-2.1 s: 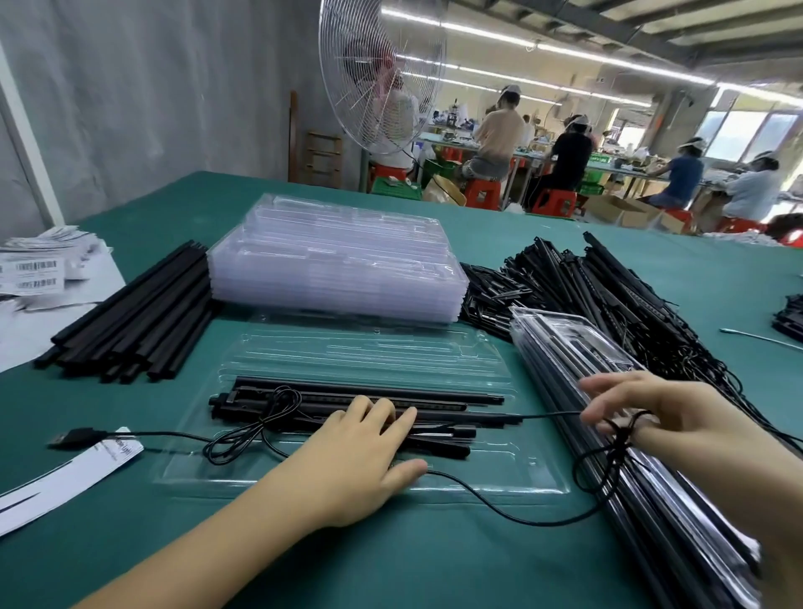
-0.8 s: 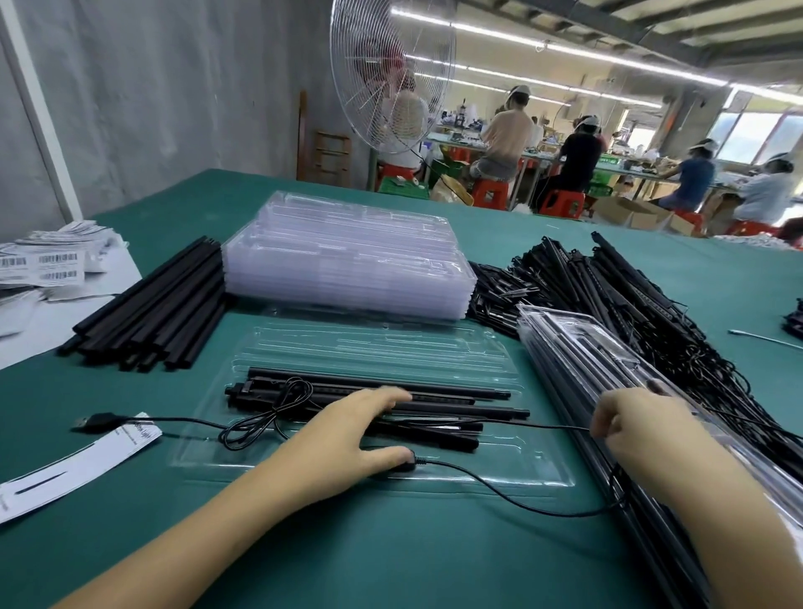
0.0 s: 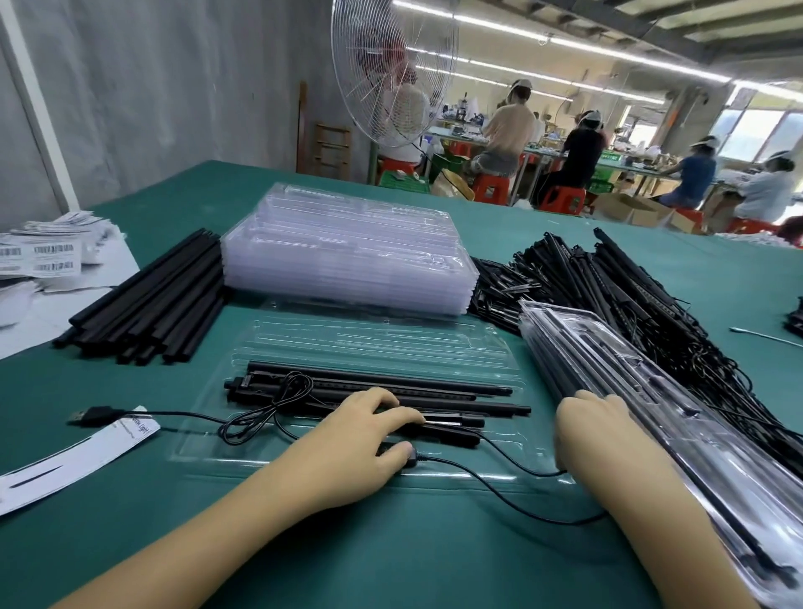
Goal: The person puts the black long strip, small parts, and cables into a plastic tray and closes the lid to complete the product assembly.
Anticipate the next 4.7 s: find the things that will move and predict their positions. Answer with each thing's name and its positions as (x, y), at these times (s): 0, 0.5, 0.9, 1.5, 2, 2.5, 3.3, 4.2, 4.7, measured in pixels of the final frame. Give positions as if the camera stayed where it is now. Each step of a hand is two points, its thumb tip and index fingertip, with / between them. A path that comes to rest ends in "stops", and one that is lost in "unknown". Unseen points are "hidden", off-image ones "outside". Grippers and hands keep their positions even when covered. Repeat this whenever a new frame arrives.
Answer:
black grow light with USB cable: (380, 426) (376, 426) (370, 428) (367, 427) stops
left hand: (419, 436)/(436, 404) (414, 429)/(428, 407) (416, 424)/(429, 411) (414, 425)/(437, 411) (460, 473)/(430, 419) (464, 455)/(432, 415) (466, 483)/(475, 427) (477, 473)/(474, 375) (464, 447)/(485, 411)
right hand: (577, 438)/(569, 440) (524, 402)/(504, 386) (460, 383)/(460, 361) (481, 396)/(486, 398) (481, 425)/(486, 432) (477, 439)/(483, 448) (490, 467)/(477, 422) (504, 418)/(502, 412) (502, 442)/(493, 433)

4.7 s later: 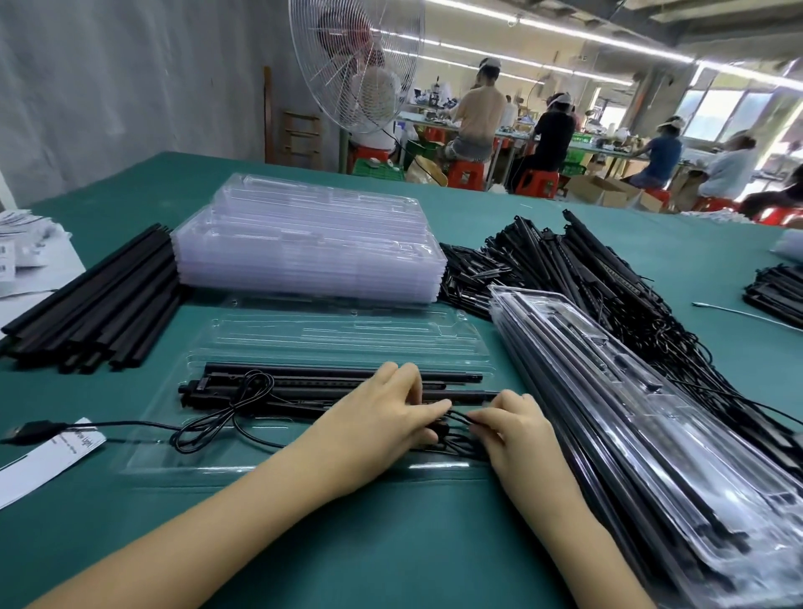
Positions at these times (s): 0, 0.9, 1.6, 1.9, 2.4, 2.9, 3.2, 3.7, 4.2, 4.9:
left hand: (434, 436)/(453, 398) (464, 485)/(446, 403) (400, 423)/(410, 418) (401, 422)/(413, 421) (442, 425)/(453, 401) (485, 392)/(478, 385) (498, 396)/(491, 395) (485, 396)/(460, 406) (461, 417)/(451, 386) (447, 419)/(453, 417)
right hand: (473, 428)/(464, 420) (462, 420)/(453, 405) (429, 461)/(419, 411) (436, 436)/(423, 405) (444, 442)/(441, 428) (476, 427)/(485, 419) (494, 395)/(485, 384) (478, 408)/(472, 422) (457, 466)/(468, 438) (485, 450)/(482, 428)

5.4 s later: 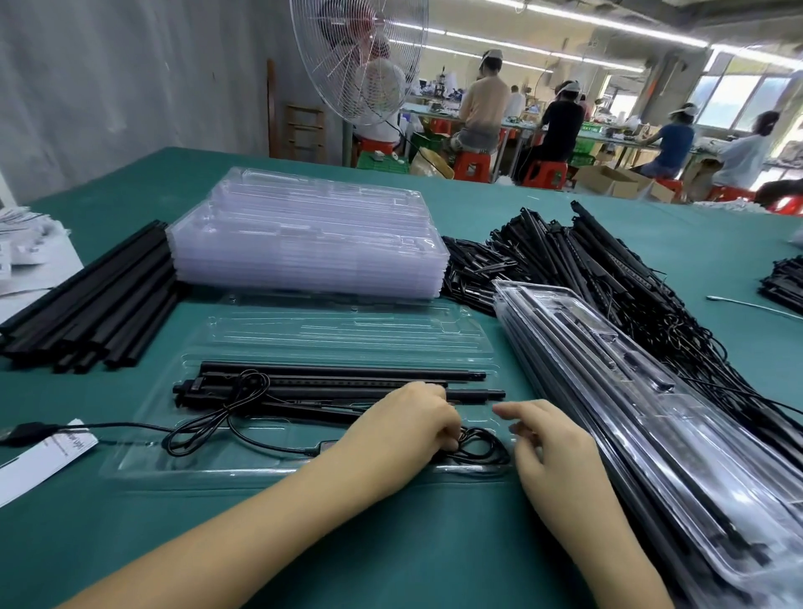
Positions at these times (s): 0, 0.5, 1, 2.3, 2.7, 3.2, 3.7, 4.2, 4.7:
clear plastic clamshell tray: (340, 398) (340, 398) (340, 398) (340, 398) (340, 398) (348, 392) (339, 382) (324, 398) (309, 397)
black grow light with USB cable: (331, 419) (331, 421) (334, 422) (333, 420) (332, 421) (331, 421) (331, 409) (317, 437) (308, 455)
left hand: (460, 426)/(459, 425) (458, 471)/(467, 434) (425, 466)/(449, 445) (331, 450)/(322, 359) (328, 448)/(317, 364) (229, 302)/(205, 303) (214, 309)/(219, 307) (187, 335)/(187, 313) (134, 331)/(132, 304)
right hand: (528, 437)/(489, 410) (447, 451)/(447, 442) (447, 438)/(420, 397) (380, 423)/(415, 392) (355, 432)/(407, 407) (353, 435)/(403, 398) (360, 426)/(411, 396) (355, 448)/(403, 412) (354, 467)/(397, 416)

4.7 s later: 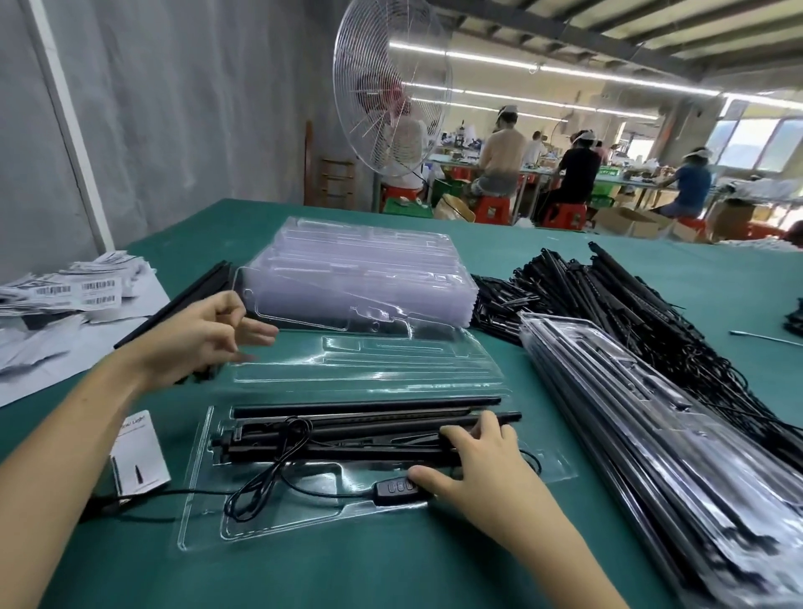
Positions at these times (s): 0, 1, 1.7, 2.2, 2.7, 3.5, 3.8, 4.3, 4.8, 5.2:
clear plastic clamshell tray: (370, 402) (384, 405) (385, 410) (379, 413) (358, 399) (345, 394) (344, 392) (345, 388) (343, 393) (344, 396)
black grow light with USB cable: (364, 456) (366, 417) (372, 419) (372, 422) (351, 406) (340, 401) (340, 399) (342, 395) (340, 400) (342, 402)
left hand: (224, 349)/(227, 327) (292, 366)/(296, 388) (367, 399)/(378, 397) (368, 441)/(385, 391) (325, 424)/(350, 367) (315, 420)/(331, 364) (315, 418)/(331, 364) (320, 415)/(336, 362) (318, 422)/(338, 364) (319, 419)/(341, 366)
right hand: (405, 464)/(437, 427) (394, 431)/(435, 415) (476, 468)/(472, 438) (501, 433)/(536, 445) (498, 422)/(500, 423) (482, 414)/(492, 429) (483, 406)/(492, 424) (485, 397)/(487, 418) (486, 415)/(488, 422) (487, 419)/(489, 422)

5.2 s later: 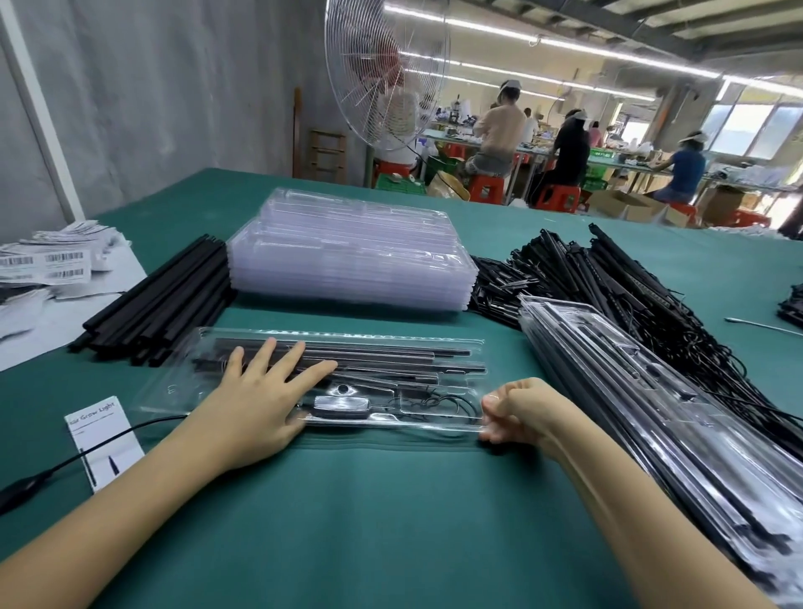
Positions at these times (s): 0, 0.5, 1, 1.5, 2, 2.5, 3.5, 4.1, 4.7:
clear plastic clamshell tray: (335, 382) (346, 379) (366, 379) (370, 379) (372, 379) (373, 377) stops
black grow light with USB cable: (333, 387) (343, 387) (358, 383) (362, 384) (363, 383) (366, 382) stops
white printed paper card: (105, 443) (105, 443) (105, 443) (105, 443) (105, 443) (105, 443) (105, 443) (125, 400) (109, 442)
left hand: (308, 405)/(333, 349) (322, 425)/(337, 330) (186, 449)/(142, 449) (181, 356)/(159, 362) (237, 381)/(234, 400) (269, 442)/(291, 382) (290, 411)/(286, 350) (196, 451)/(205, 397) (300, 395)/(315, 348)
right hand: (485, 406)/(488, 409) (492, 400)/(496, 404) (513, 393)/(514, 401) (514, 388)/(517, 401) stops

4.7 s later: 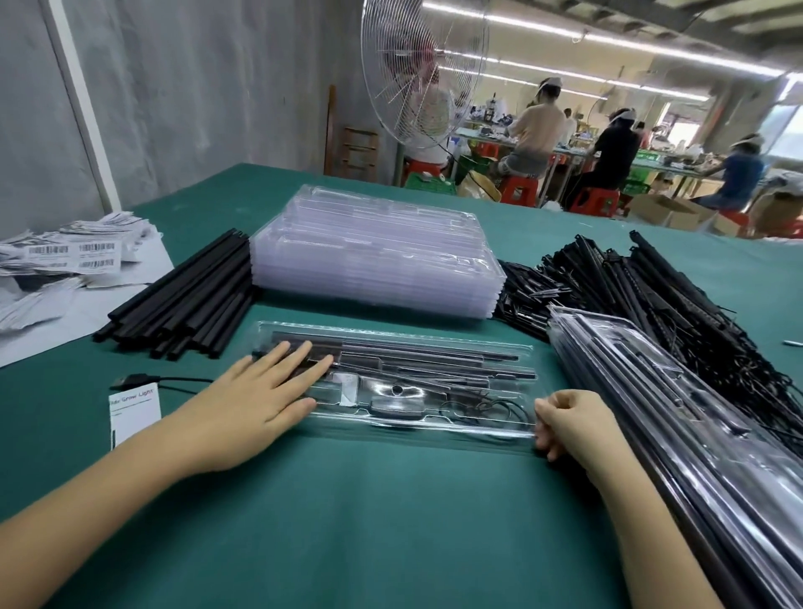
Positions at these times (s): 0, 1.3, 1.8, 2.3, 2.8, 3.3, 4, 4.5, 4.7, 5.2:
clear plastic clamshell tray: (391, 380) (409, 352) (409, 355) (411, 351) (411, 356) (408, 355) (406, 364) (415, 366) (419, 365) (412, 365)
black grow light with USB cable: (385, 387) (396, 363) (399, 367) (402, 361) (400, 366) (397, 364) (397, 372) stops
white printed paper card: (134, 417) (134, 417) (134, 417) (134, 417) (134, 417) (134, 417) (134, 417) (134, 417) (83, 534) (73, 501)
left hand: (313, 400)/(331, 352) (362, 391)/(336, 375) (340, 431)/(330, 372) (350, 408)/(338, 352) (396, 377)/(401, 381) (401, 367)/(405, 377) (415, 389)/(415, 394) (216, 371)/(237, 375) (247, 389)/(223, 412) (232, 381)/(202, 403)
right hand: (538, 404)/(539, 425) (404, 364)/(416, 372) (399, 370)/(411, 366) (410, 365)/(418, 363) (401, 362)/(418, 364) (405, 361)/(420, 363) (436, 369)/(434, 373) (442, 369)/(437, 375) (441, 373)/(438, 376) (438, 377)/(437, 377)

